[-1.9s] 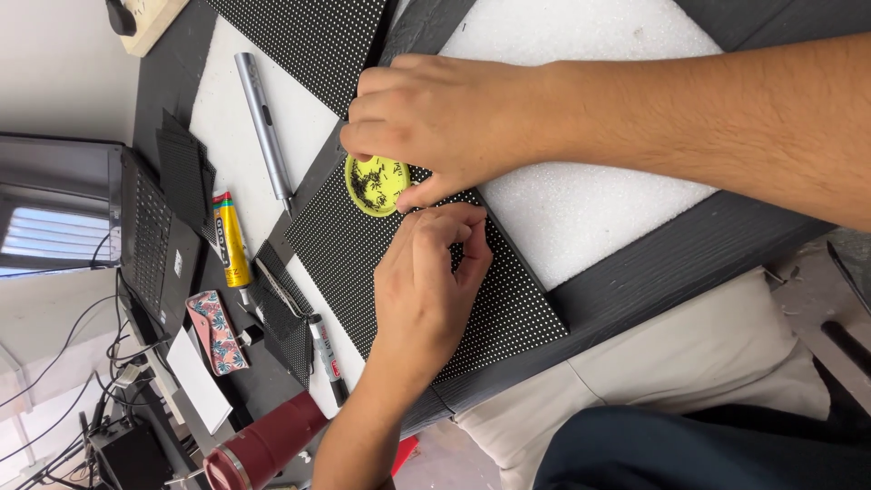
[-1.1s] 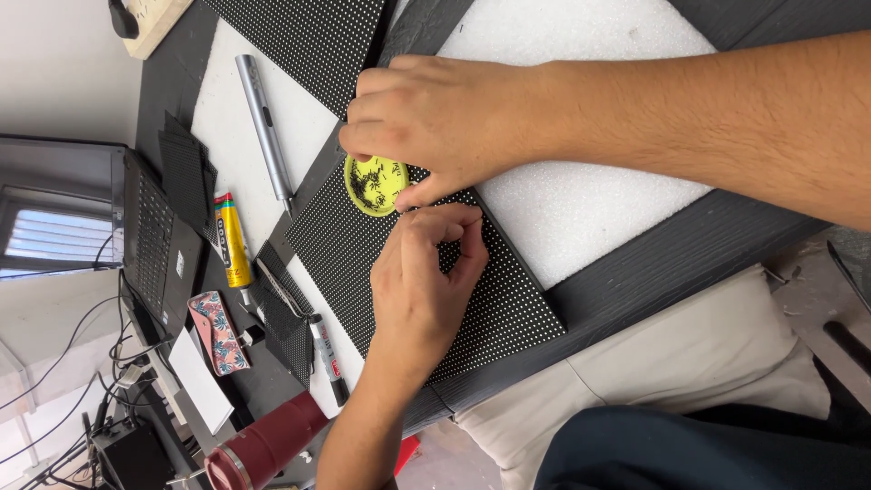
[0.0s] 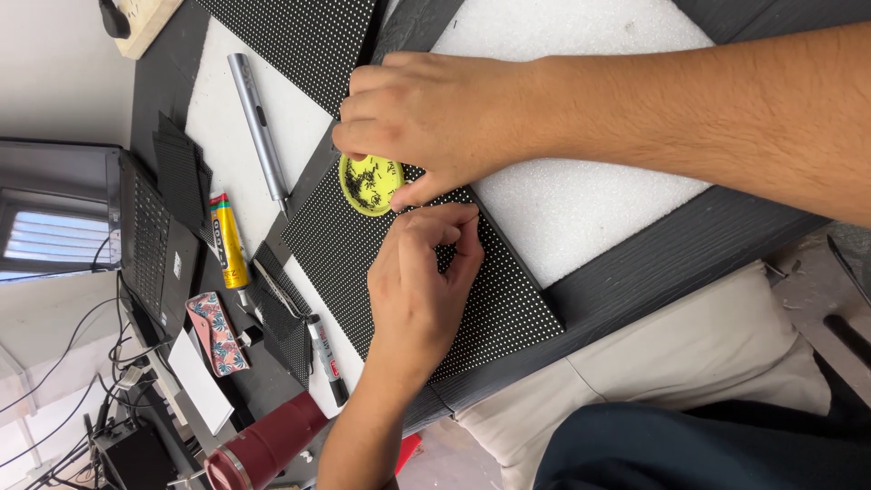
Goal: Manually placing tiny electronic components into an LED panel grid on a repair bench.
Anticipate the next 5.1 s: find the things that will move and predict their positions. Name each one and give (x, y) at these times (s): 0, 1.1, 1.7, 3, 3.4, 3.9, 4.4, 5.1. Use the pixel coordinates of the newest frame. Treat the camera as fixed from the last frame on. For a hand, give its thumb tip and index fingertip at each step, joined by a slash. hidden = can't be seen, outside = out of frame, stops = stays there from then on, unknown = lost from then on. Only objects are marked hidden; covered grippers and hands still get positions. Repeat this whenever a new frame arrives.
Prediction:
round yellow dish of tiny black components: (372, 182) (370, 180) (368, 180) (351, 200) stops
left hand: (456, 218)/(444, 239) (462, 228)/(455, 233) (368, 218)/(359, 201) (305, 214)/(312, 211) (288, 211)/(302, 208) (298, 216)/(292, 213) (336, 286)/(311, 280) (367, 325)/(349, 328)
right hand: (399, 206)/(370, 148) (394, 202)/(367, 148) (392, 207)/(364, 151) (390, 231)/(337, 172) (390, 232)/(339, 172) (391, 229)/(344, 173) (392, 227)/(346, 169) (388, 222)/(342, 169)

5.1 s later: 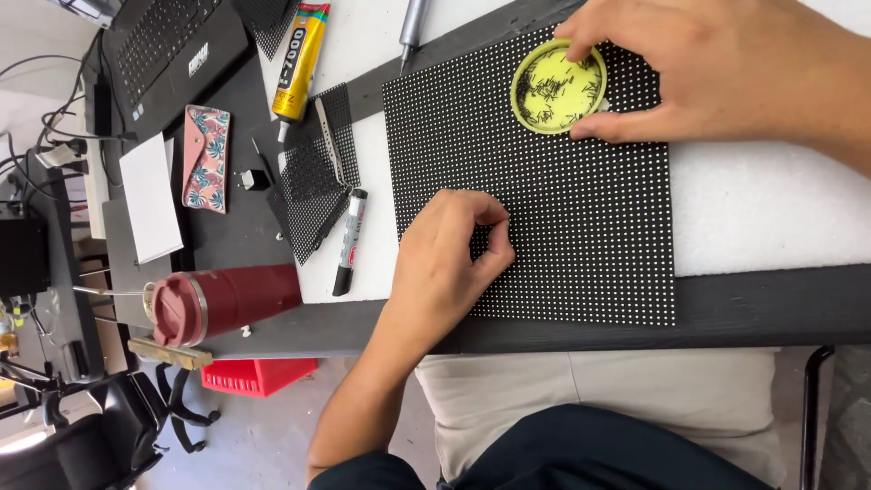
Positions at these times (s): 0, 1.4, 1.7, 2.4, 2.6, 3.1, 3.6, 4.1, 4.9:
round yellow dish of tiny black components: (558, 87) (567, 88) (567, 93) stops
left hand: (493, 223)/(493, 215) (502, 234)/(516, 215) (512, 157)/(515, 135) (539, 89)/(527, 88) (542, 93)/(543, 94) (559, 106)/(564, 88) (575, 87)/(553, 88) (550, 84)/(556, 82) (530, 95)/(539, 73)
right hand: (586, 130)/(574, 46) (586, 135)/(592, 61) (586, 140)/(579, 51) (589, 138)/(590, 62) stops

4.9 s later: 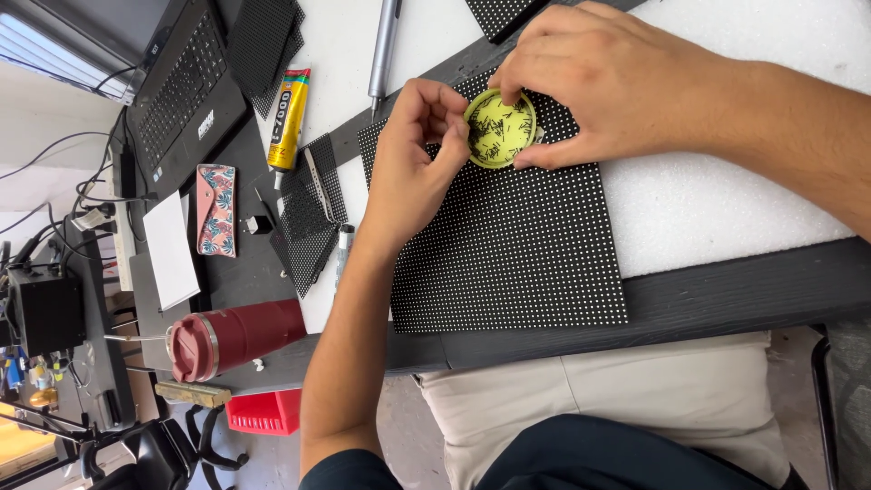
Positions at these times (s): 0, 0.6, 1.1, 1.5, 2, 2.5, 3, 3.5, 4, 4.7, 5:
left hand: (460, 130)/(463, 111) (458, 140)/(455, 116) (459, 131)/(460, 120) (462, 140)/(461, 120) (485, 233)/(486, 224) (488, 228)/(493, 235) (483, 233)/(502, 231) (499, 246)/(510, 235) (475, 159)/(477, 145) (492, 121)/(483, 125) (470, 136)/(484, 125)

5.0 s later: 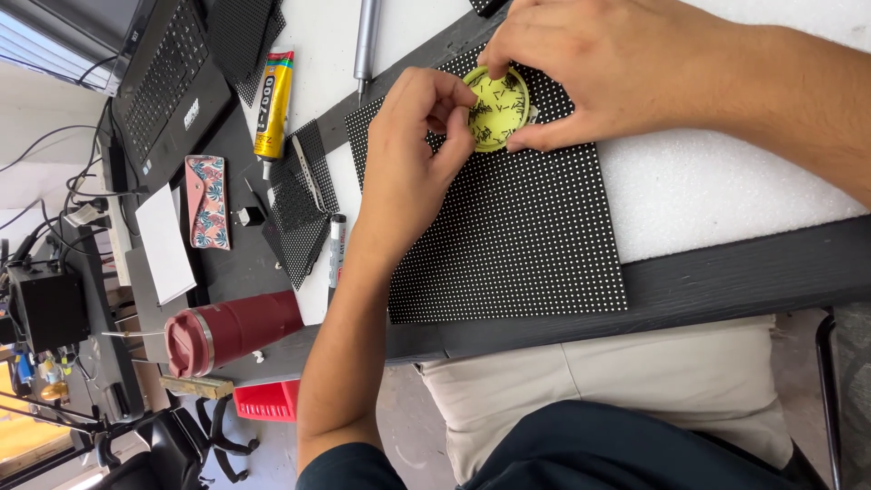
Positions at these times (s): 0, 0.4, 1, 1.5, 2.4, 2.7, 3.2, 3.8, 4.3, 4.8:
left hand: (456, 118)/(471, 107) (462, 120)/(475, 104) (496, 229)/(503, 217) (521, 237)/(532, 231) (534, 264)/(550, 235) (477, 189)/(491, 164) (503, 99)/(487, 105) (503, 102)/(498, 92) (496, 87)/(486, 91) (508, 96)/(495, 99)
right hand: (512, 150)/(498, 73) (514, 149)/(498, 76) (518, 147)/(502, 74) (518, 145)/(503, 77) (516, 144)/(502, 77) (516, 146)/(500, 68) (514, 145)/(496, 57) (512, 145)/(497, 62) (517, 144)/(493, 48) (514, 145)/(483, 41)

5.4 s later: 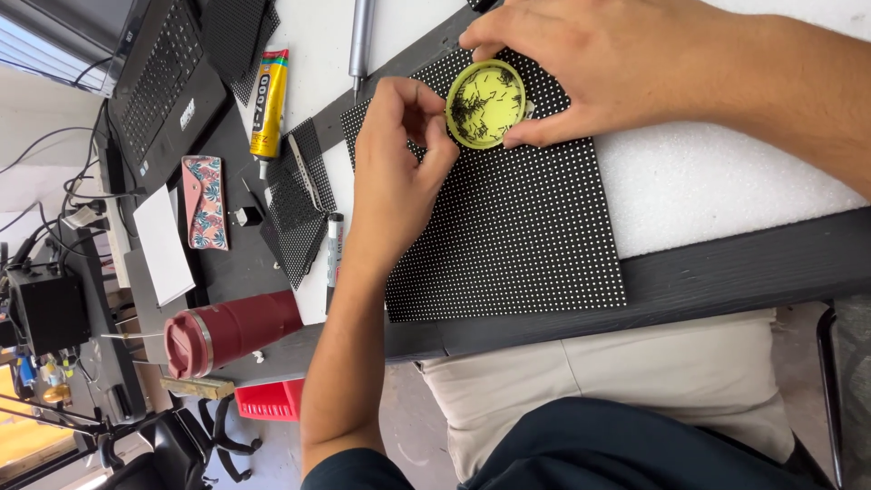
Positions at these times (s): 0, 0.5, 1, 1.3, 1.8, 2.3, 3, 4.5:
left hand: (437, 125)/(439, 110) (507, 218)/(496, 191) (510, 207)/(512, 202) (511, 207)/(513, 202) (504, 203)/(516, 205) (508, 205)/(523, 210) (520, 205)/(523, 202) (475, 104)/(476, 91)

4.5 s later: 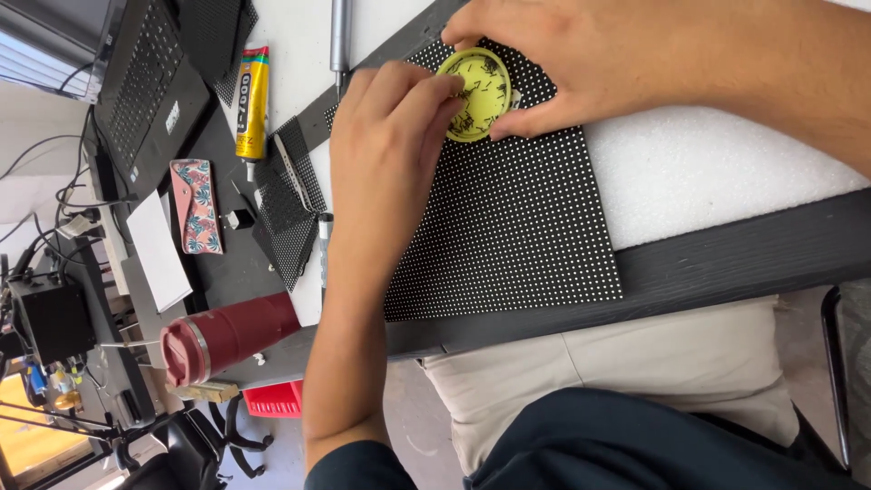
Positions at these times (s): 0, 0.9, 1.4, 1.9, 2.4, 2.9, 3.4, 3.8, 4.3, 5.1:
left hand: (453, 97)/(453, 84) (467, 74)/(451, 90) (445, 90)/(445, 105) (457, 164)/(461, 159) (530, 185)/(543, 187) (550, 194)/(561, 196) (565, 204)/(573, 197) (557, 206)/(570, 200) (444, 122)/(446, 105) (465, 81)/(450, 90)

